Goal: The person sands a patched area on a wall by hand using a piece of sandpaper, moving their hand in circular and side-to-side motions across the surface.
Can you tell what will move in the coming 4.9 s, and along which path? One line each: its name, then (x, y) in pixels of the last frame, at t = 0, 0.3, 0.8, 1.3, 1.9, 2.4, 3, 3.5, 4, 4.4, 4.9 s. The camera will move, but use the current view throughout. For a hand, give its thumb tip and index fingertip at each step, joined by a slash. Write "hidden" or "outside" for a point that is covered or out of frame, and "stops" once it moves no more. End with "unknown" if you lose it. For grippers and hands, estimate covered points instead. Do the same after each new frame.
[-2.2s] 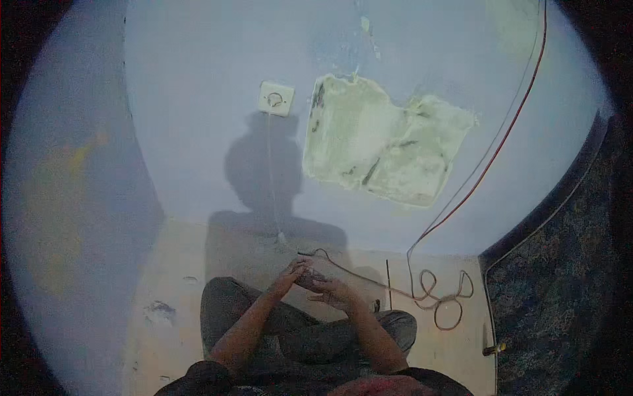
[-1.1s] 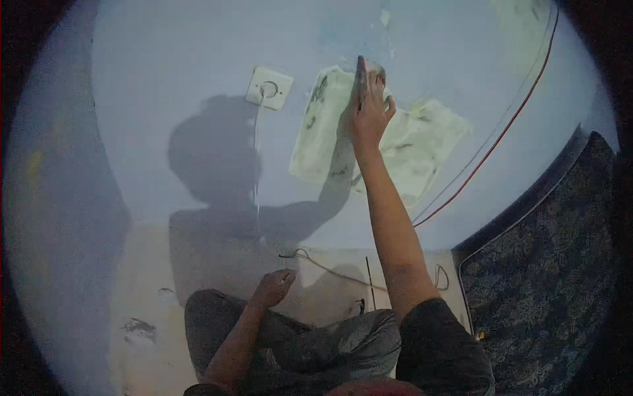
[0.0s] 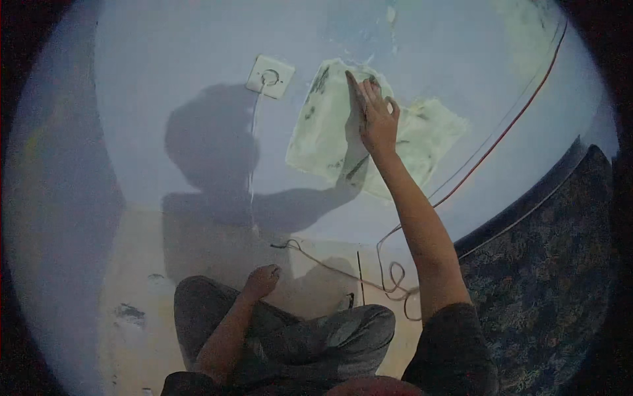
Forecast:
folded piece of sandpaper: (368, 93) (379, 66) (379, 71) (396, 65) (368, 90) (398, 47) (364, 100) (396, 38) (360, 98) (400, 36) (361, 85)
right hand: (363, 106)/(361, 84) (380, 84)/(377, 59) (370, 87)/(372, 67) (398, 83)/(393, 61) (365, 105)/(364, 85) (399, 63)/(395, 43) (367, 114)/(359, 96) (399, 58)/(396, 35) (362, 114)/(353, 94) (400, 61)/(396, 38) (364, 102)/(359, 79)

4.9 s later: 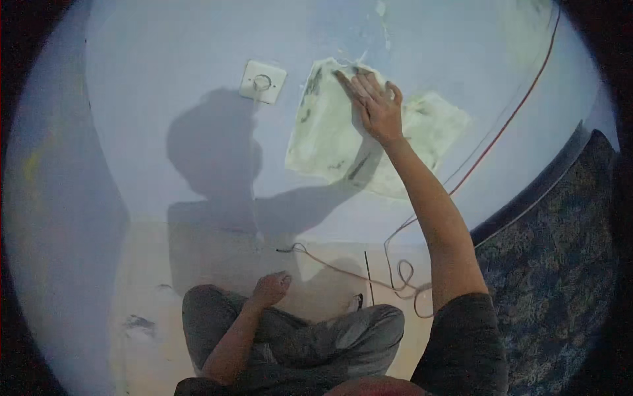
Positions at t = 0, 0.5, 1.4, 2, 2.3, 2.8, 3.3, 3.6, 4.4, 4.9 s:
folded piece of sandpaper: (358, 81) (387, 32) (361, 75) (358, 74) (357, 86) (385, 49) (364, 97) (377, 50) (354, 103) (384, 22)
right hand: (362, 98)/(356, 76) (387, 54)/(384, 33) (367, 96)/(357, 74) (358, 92)/(356, 72) (364, 102)/(355, 82) (381, 69)/(382, 48) (369, 113)/(358, 94) (390, 73)/(380, 51) (364, 121)/(354, 102) (385, 45)/(384, 23)

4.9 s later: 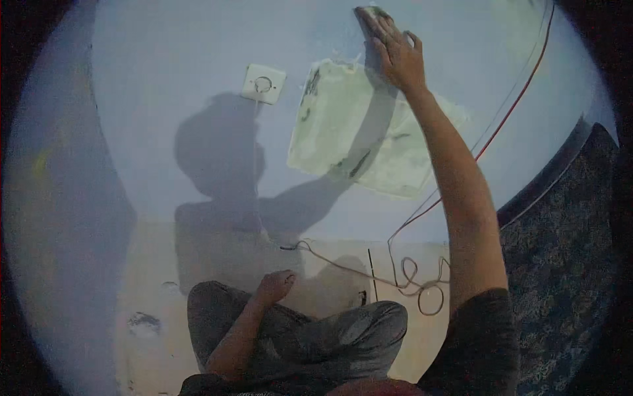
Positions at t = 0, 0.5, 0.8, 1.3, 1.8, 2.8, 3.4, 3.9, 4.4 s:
folded piece of sandpaper: (374, 22) (351, 84) (366, 25) (345, 63) (304, 241) (351, 317) (330, 293) (301, 200) (342, 23)
left hand: (293, 278)/(292, 274) (294, 281)/(293, 276) (294, 281)/(294, 277) (294, 277)/(292, 275) (290, 265)/(293, 259) (345, 309)/(352, 304) (316, 286)/(314, 278) (304, 204)/(302, 193) (328, 46)/(345, 25)
right hand: (376, 44)/(374, 23) (350, 102)/(344, 82) (371, 50)/(363, 26) (346, 82)/(344, 60) (321, 235)/(317, 233) (356, 313)/(351, 302) (337, 301)/(334, 288) (326, 239)/(330, 224) (315, 264)/(319, 245)

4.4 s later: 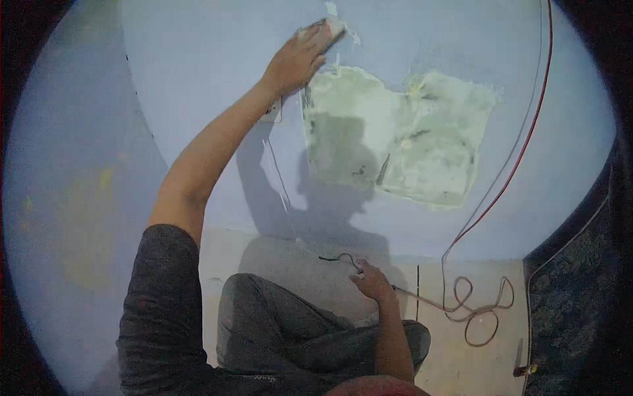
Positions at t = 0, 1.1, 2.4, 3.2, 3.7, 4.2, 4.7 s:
folded piece of sandpaper: (327, 32) (331, 82) (343, 24) (332, 27) (336, 81) (333, 29) (328, 85)
left hand: (323, 58)/(330, 33) (325, 103)/(340, 80) (341, 47)/(346, 24) (331, 50)/(341, 28) (328, 101)/(349, 85) (334, 50)/(345, 28) (318, 103)/(338, 87)
right hand: (349, 277)/(359, 259) (339, 286)/(346, 270) (339, 287)/(348, 274) unknown

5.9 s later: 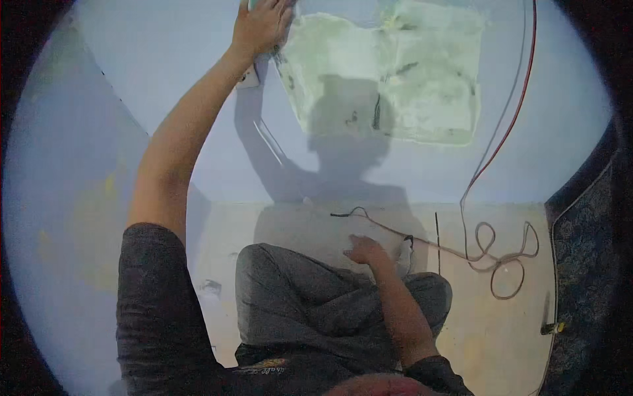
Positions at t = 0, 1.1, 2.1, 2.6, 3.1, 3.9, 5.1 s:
folded piece of sandpaper: hidden hidden hidden (299, 50) (321, 109) (348, 195) (351, 216)
left hand: (285, 12)/outside (305, 10)/outside (269, 10)/outside (312, 65)/(316, 40) (289, 16)/outside (338, 188)/(349, 185) (345, 220)/(348, 205)
right hand: (343, 253)/(351, 238) (339, 258)/(346, 242) (342, 258)/(347, 240) (350, 256)/(357, 240) (344, 258)/(351, 243) (355, 213)/(364, 199) (348, 206)/(355, 205)

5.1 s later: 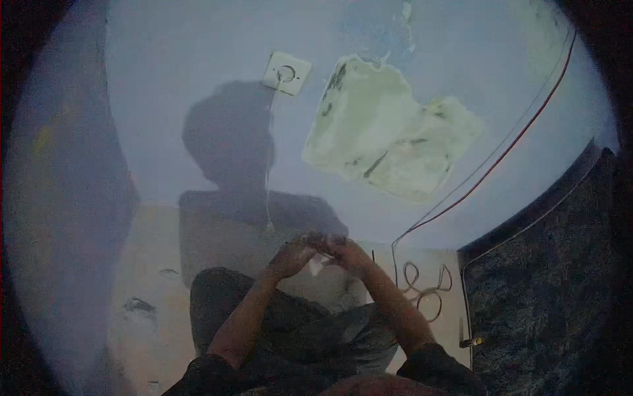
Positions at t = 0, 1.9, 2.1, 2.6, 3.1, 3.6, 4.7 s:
folded piece of sandpaper: (321, 247) (385, 55) (381, 76) (403, 43) (375, 61) (394, 68) (376, 73)
left hand: (315, 251)/(314, 236) (311, 257)/(309, 243) stops
right hand: (329, 240)/(325, 238) (365, 71)/(379, 46) (367, 96)/(370, 70) (392, 65)/(392, 37) (366, 80)/(367, 54) (395, 89)/(386, 63) (376, 95)/(369, 72)

